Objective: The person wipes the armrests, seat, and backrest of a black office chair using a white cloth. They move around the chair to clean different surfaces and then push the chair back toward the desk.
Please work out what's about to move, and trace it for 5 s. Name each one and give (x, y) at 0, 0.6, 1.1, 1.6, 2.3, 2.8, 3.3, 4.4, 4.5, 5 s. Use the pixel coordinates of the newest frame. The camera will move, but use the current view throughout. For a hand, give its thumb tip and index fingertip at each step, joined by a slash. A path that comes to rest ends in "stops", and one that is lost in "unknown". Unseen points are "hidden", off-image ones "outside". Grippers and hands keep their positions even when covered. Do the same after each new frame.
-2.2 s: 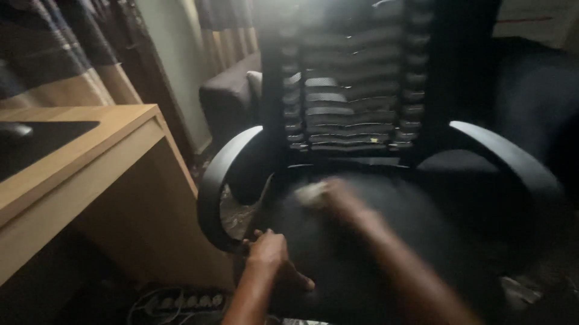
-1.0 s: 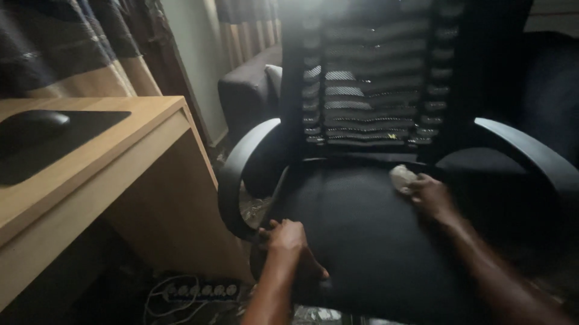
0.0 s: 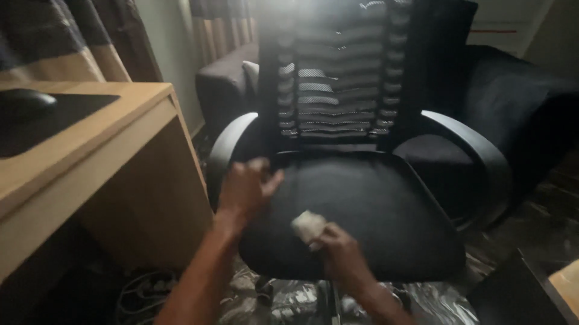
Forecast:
white cloth: (309, 227) (391, 209) (318, 204) (356, 220) (368, 217) (306, 164) (316, 154) (407, 196) (401, 188) (254, 216)
black office chair: (335, 140) (322, 142) (321, 145) (322, 143) (331, 140) (324, 136) (317, 131) (317, 142) (315, 142) (307, 139)
left hand: (283, 181)/(268, 173) (223, 162)/(209, 151) (220, 171)/(201, 156) (250, 153)/(206, 126) (228, 148)/(215, 134) (226, 151)/(212, 136) (220, 148)/(205, 133) (225, 154)/(210, 136) (226, 153)/(209, 137) (217, 149)/(204, 135)
right hand: (324, 243)/(316, 237) (397, 224)/(399, 220) (317, 228)/(312, 223) (364, 230)/(356, 212) (369, 223)/(360, 224) (292, 162)/(292, 149) (313, 165)/(302, 157) (377, 213)/(384, 200) (366, 204)/(369, 191) (248, 246)/(243, 227)

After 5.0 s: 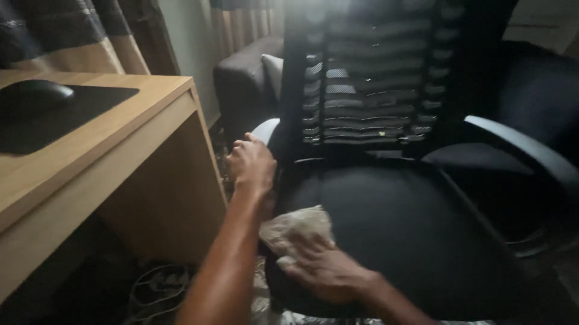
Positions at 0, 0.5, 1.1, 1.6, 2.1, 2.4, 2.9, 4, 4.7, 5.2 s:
white cloth: (298, 230) (455, 174) (288, 176) (421, 151) (278, 172) (317, 159) (419, 154) (468, 174) (520, 253) (535, 251)
black office chair: (362, 145) (365, 141) (366, 138) (370, 134) (368, 137) (368, 137) (386, 140) (384, 140) (383, 155) (379, 158)
left hand: (259, 153)/(244, 137) (260, 152)/(245, 133) (259, 148)/(244, 132) (262, 152)/(246, 139) (257, 156)/(242, 139) (261, 155)/(244, 139) (272, 158)/(258, 139) (271, 152)/(256, 134) (269, 156)/(259, 139) (267, 157)/(259, 145)
right hand: (294, 266)/(284, 240) (457, 186)/(422, 180) (300, 178)/(288, 175) (378, 151)/(360, 158) (286, 187)/(279, 177) (320, 179)/(317, 167) (429, 162)/(416, 157) (430, 172)/(449, 191) (455, 266)/(510, 253) outside/(548, 272)

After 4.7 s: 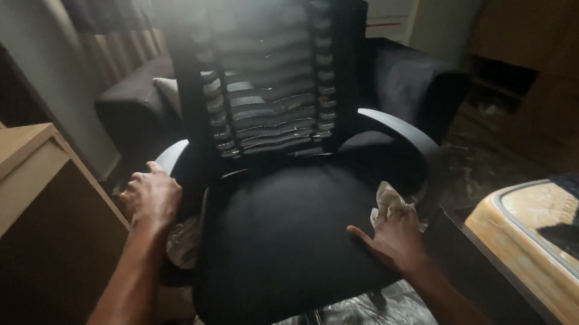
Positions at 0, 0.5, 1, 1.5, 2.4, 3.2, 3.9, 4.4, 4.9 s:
white cloth: (390, 202) (400, 197) (373, 219) (206, 259) (188, 263) (196, 275) (238, 225) (325, 188) (221, 206)
black office chair: (277, 151) (273, 154) (280, 154) (266, 152) (258, 152) (258, 154) (262, 154) (267, 151) (269, 149)
left hand: (162, 178)/(147, 163) (159, 180)/(148, 169) (188, 175)/(148, 167) (175, 184)/(128, 175) (155, 187)/(133, 185) (160, 189)/(140, 190) (159, 187)/(139, 187) (163, 186)/(145, 185) (163, 183)/(144, 182)
right hand: (350, 229)/(386, 204) (439, 211)/(411, 210) (353, 243)/(348, 237) (195, 312)/(183, 294) (205, 311)/(180, 251) (205, 319)/(193, 269) (245, 245)/(236, 241) (295, 198)/(287, 200) (224, 226)/(213, 220)

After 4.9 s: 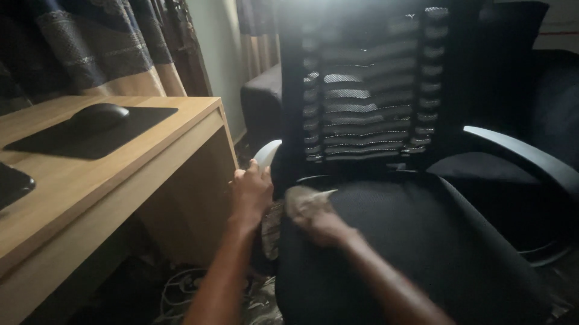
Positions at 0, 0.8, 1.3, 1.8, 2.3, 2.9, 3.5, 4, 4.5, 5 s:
white cloth: (307, 201) (447, 187) (303, 198) (413, 230) (404, 223) (364, 59) outside outside outside outside
black office chair: (365, 159) (367, 159) (366, 161) (365, 157) (373, 143) (411, 19) (411, 19) (411, 19) (415, 60) (390, 112)
left hand: (264, 166)/(252, 161) (266, 169)/(253, 162) (267, 166)/(253, 159) (268, 165)/(254, 160) (275, 168)/(254, 157) outside/(304, 51) unknown
right hand: (304, 220)/(297, 211) (416, 190)/(422, 179) (290, 225)/(287, 210) (418, 272)/(409, 244) (399, 251)/(390, 235) (410, 25)/(346, 73) unknown

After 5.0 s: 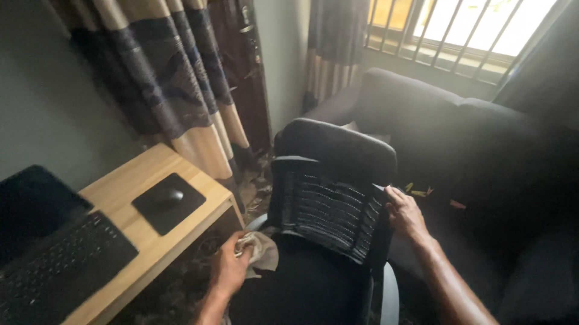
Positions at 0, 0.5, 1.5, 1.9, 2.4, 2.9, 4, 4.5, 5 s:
white cloth: (259, 253) (215, 294) outside outside outside outside outside outside outside
black office chair: (321, 246) (331, 260) (333, 312) outside outside outside outside outside outside
left hand: (251, 245)/(249, 233) (207, 287)/(206, 272) outside outside outside outside outside outside outside
right hand: (390, 209)/(387, 187) (404, 230)/(405, 211) outside/(377, 314) outside outside outside/(200, 297) outside/(149, 311) outside/(147, 306) outside

